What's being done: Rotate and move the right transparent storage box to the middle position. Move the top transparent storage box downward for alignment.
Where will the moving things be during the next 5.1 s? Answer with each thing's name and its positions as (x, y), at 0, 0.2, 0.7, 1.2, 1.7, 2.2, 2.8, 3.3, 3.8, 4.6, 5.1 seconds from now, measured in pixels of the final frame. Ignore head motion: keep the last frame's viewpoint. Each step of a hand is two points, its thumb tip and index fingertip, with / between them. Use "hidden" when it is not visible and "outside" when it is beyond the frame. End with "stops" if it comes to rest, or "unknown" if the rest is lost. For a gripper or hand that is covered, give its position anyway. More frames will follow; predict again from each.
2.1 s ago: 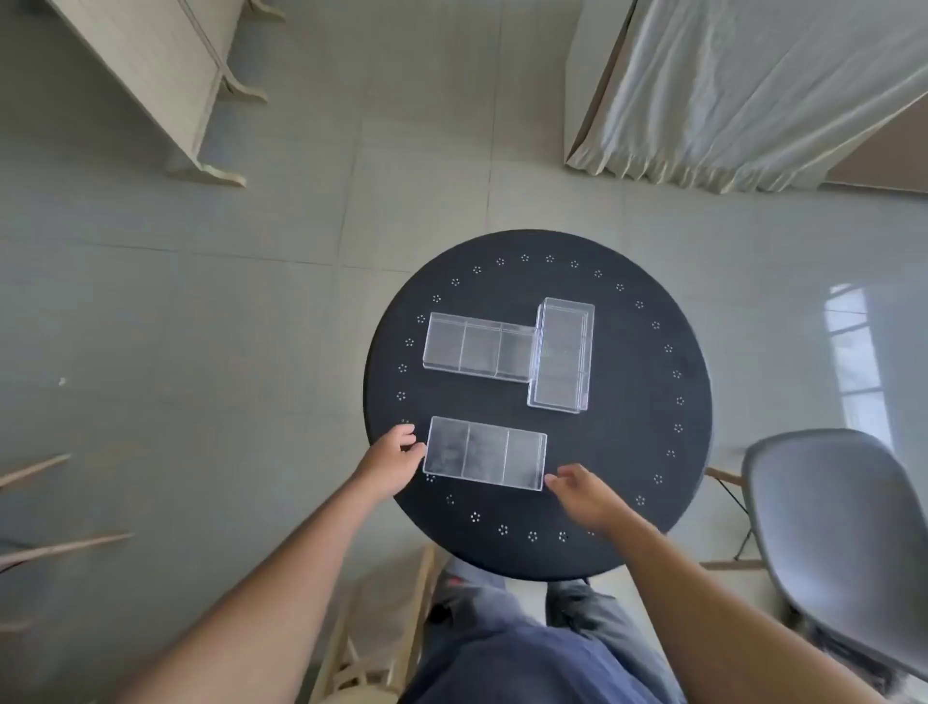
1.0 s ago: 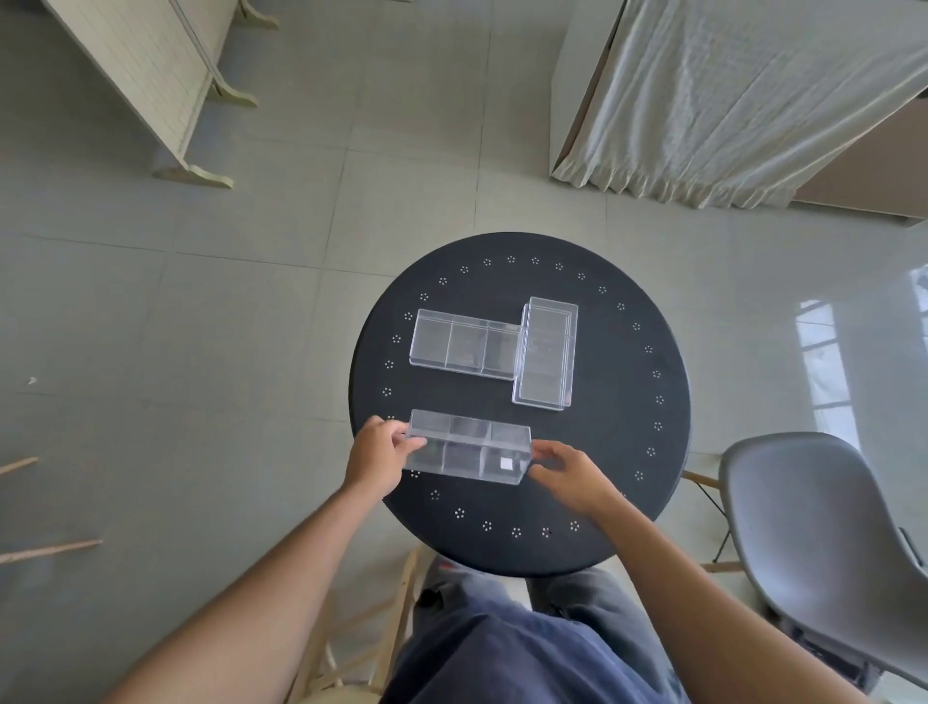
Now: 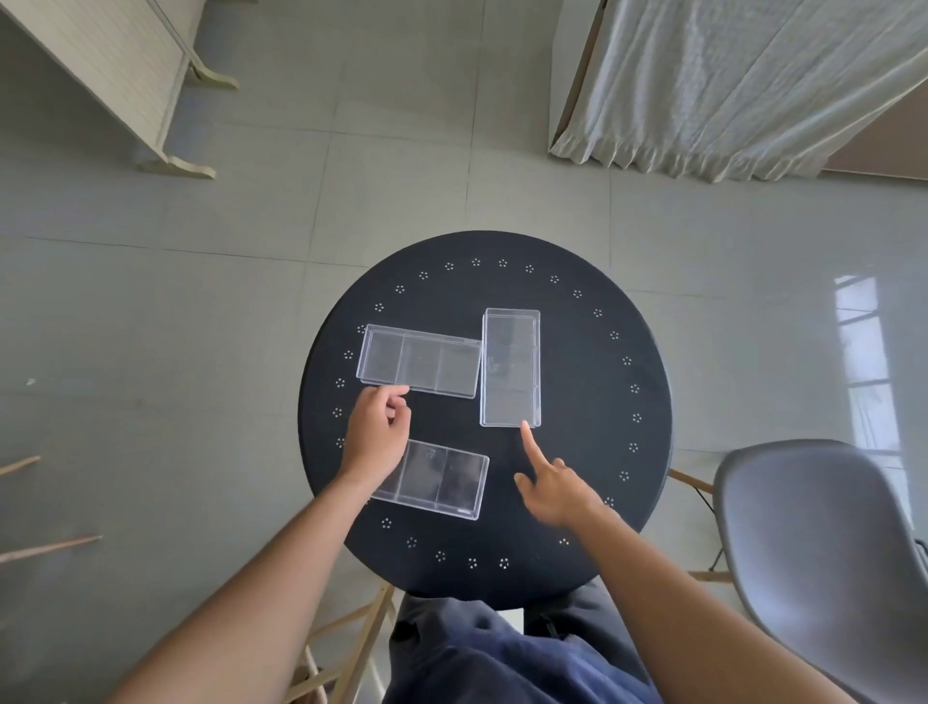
clear three-compartment storage box: (510, 367) (536, 369) (555, 367) (572, 379) (569, 383) (561, 426) (548, 427) stops
left hand: (398, 406)/(407, 393) (432, 401)/(444, 387) (497, 381)/(489, 348) (513, 396)/(510, 367) (498, 414)/(508, 372) (492, 429)/(495, 403) (490, 431)/(479, 407) (365, 406)/(356, 394) (371, 406)/(358, 371) (363, 370)/(347, 363) (361, 365)/(353, 337)
right hand: (520, 471)/(528, 421) (564, 449)/(583, 406) (587, 439)/(595, 430) (601, 434)/(606, 408) (603, 447)/(619, 412) (616, 428)/(623, 435) (598, 440)/(608, 414) (510, 410)/(515, 379) (465, 409)/(479, 374) (465, 402)/(481, 364) (447, 385)/(458, 343)

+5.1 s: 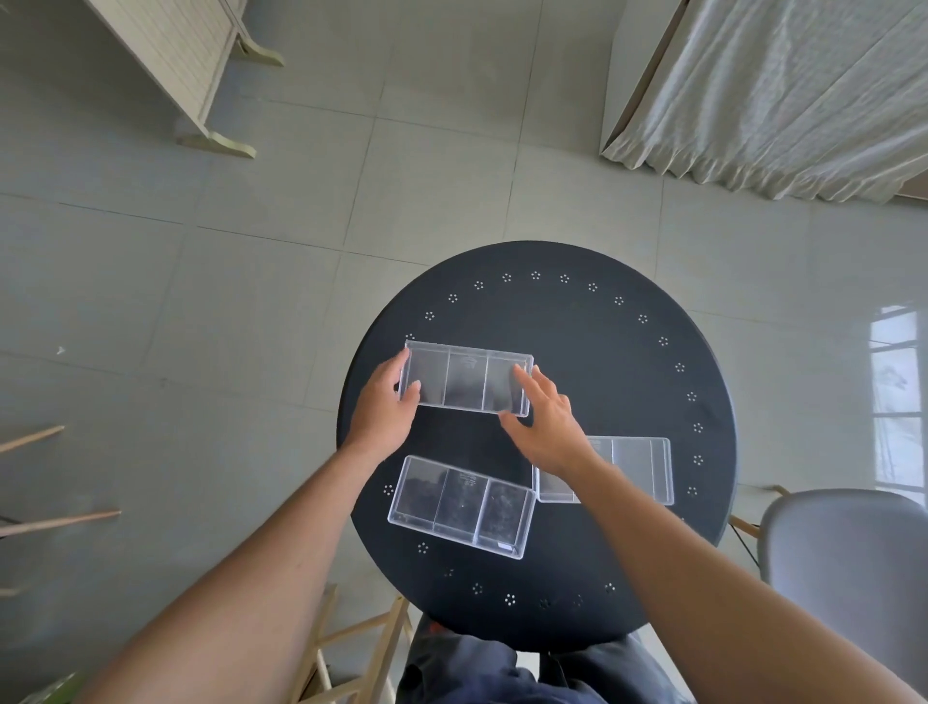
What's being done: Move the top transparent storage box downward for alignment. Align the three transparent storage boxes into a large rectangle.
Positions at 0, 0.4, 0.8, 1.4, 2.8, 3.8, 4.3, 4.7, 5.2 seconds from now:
clear three-compartment storage box: (461, 507) (461, 507) (461, 507) (461, 507) (461, 507) (461, 507) (460, 502) (464, 497) (474, 451)
clear three-compartment storage box: (605, 470) (605, 470) (605, 470) (605, 470) (586, 446) (479, 385) stops
clear three-compartment storage box: (465, 379) (466, 376) (472, 344) (484, 302) stops
left hand: (412, 383)/(404, 350) (414, 421)/(424, 382) (431, 390)/(432, 351) (446, 334)/(446, 306) (529, 468)/(549, 427) (438, 430)/(442, 379) (417, 518)/(422, 466) (426, 532)/(435, 484) (440, 488)/(445, 441)
right hand: (504, 413)/(518, 367) (502, 428)/(511, 384) (506, 400)/(518, 356) (514, 350)/(527, 315) (624, 498)/(627, 451) (515, 439)/(517, 393) (498, 534)/(507, 480) (495, 561)/(507, 499) (496, 500)/(510, 449)

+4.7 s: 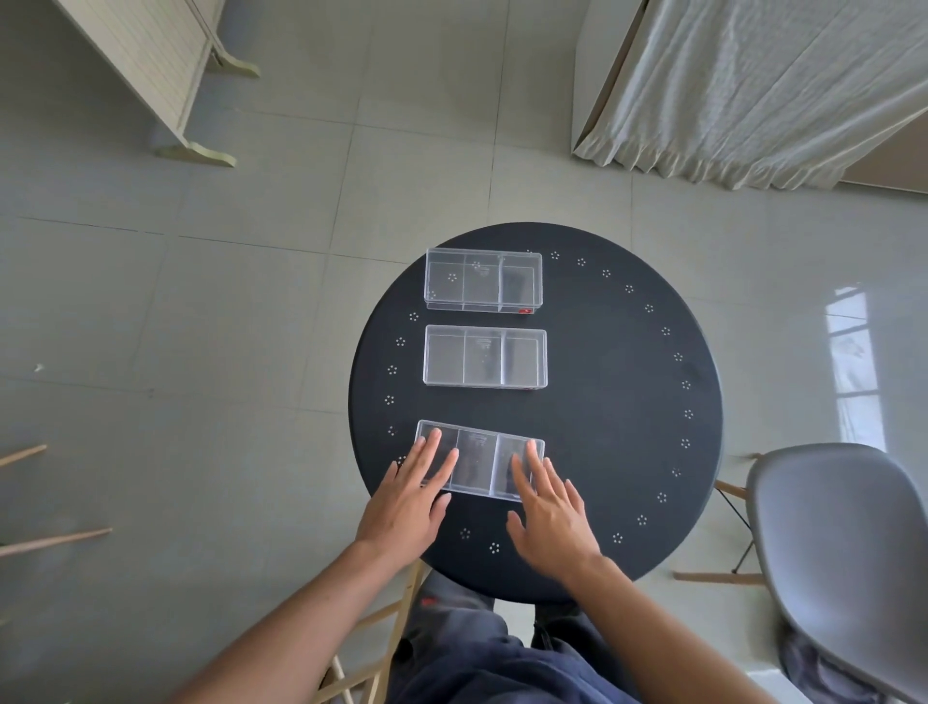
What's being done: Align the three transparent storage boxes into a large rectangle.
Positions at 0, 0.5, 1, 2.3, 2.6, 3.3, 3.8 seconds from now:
clear three-compartment storage box: (477, 462) (483, 418) (482, 393) (480, 393) (481, 410) (478, 432) (479, 433)
clear three-compartment storage box: (486, 357) (486, 357) (484, 333) (483, 330) (485, 345) (485, 368) (485, 369)
clear three-compartment storage box: (483, 280) (483, 280) (483, 280) (485, 276) (486, 288) (489, 311) (488, 311)
left hand: (445, 492)/(451, 447) (456, 450)/(457, 407) (456, 415)/(456, 380) (427, 279)/(425, 288) (426, 293)/(422, 294) (428, 316)/(429, 320) (429, 316)/(428, 322)
right hand: (514, 512)/(520, 456) (510, 456)/(519, 411) (512, 425)/(517, 385) (527, 294)/(533, 299) (525, 311)/(538, 314) (524, 340)/(545, 333) (526, 345)/(546, 334)

